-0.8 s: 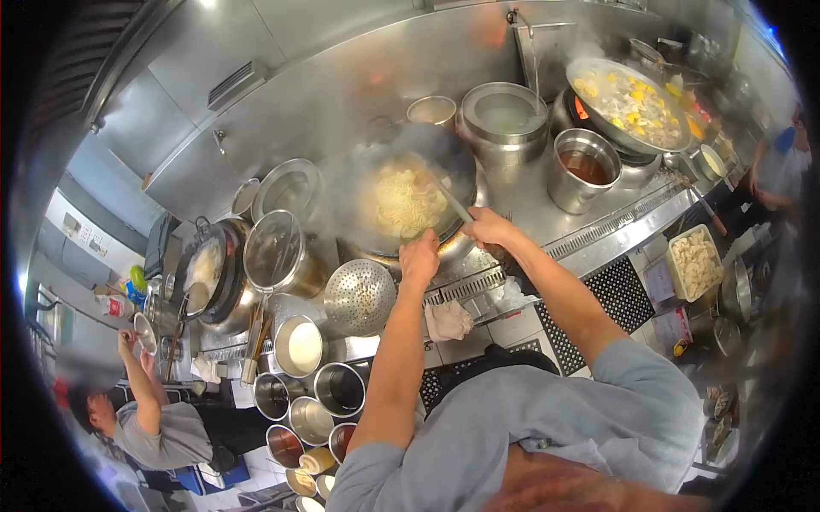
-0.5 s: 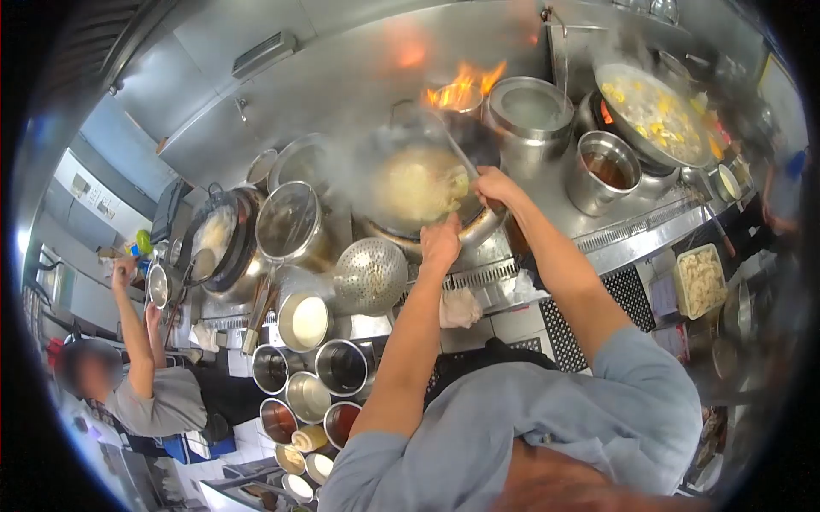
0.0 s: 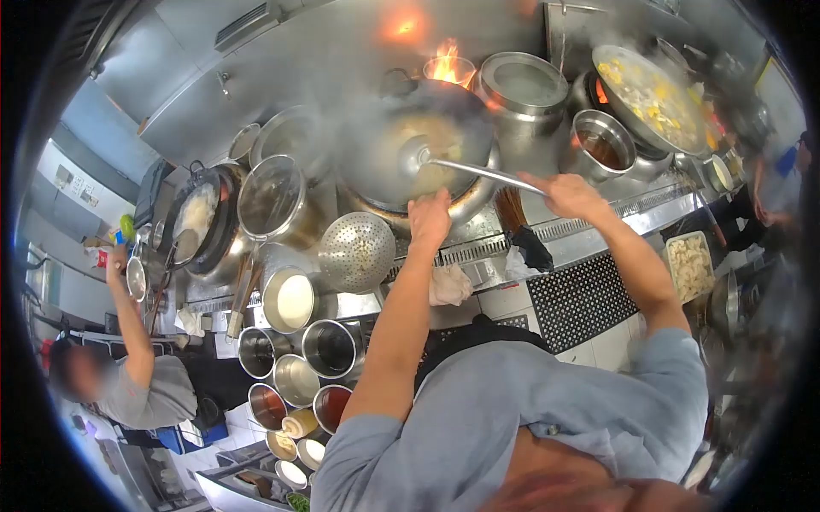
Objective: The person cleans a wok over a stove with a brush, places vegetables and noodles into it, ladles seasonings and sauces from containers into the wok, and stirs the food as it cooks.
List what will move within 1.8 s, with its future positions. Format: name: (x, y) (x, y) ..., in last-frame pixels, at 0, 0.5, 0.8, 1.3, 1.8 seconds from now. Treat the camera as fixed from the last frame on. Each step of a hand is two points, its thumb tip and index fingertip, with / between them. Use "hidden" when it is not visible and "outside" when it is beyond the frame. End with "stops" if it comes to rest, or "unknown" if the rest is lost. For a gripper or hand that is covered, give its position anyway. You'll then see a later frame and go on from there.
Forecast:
long-handled metal ladle: (471, 169) (498, 176) (463, 172) (552, 157) (565, 173)
left hand: (447, 205)/(444, 202) (447, 200)/(444, 199) (450, 202)/(447, 201) (453, 211)/(447, 197) (459, 419)/(465, 413)
right hand: (553, 197)/(526, 172) (525, 217)/(520, 191) (497, 214)/(486, 188) (571, 237)/(574, 206) (518, 205)/(495, 193)

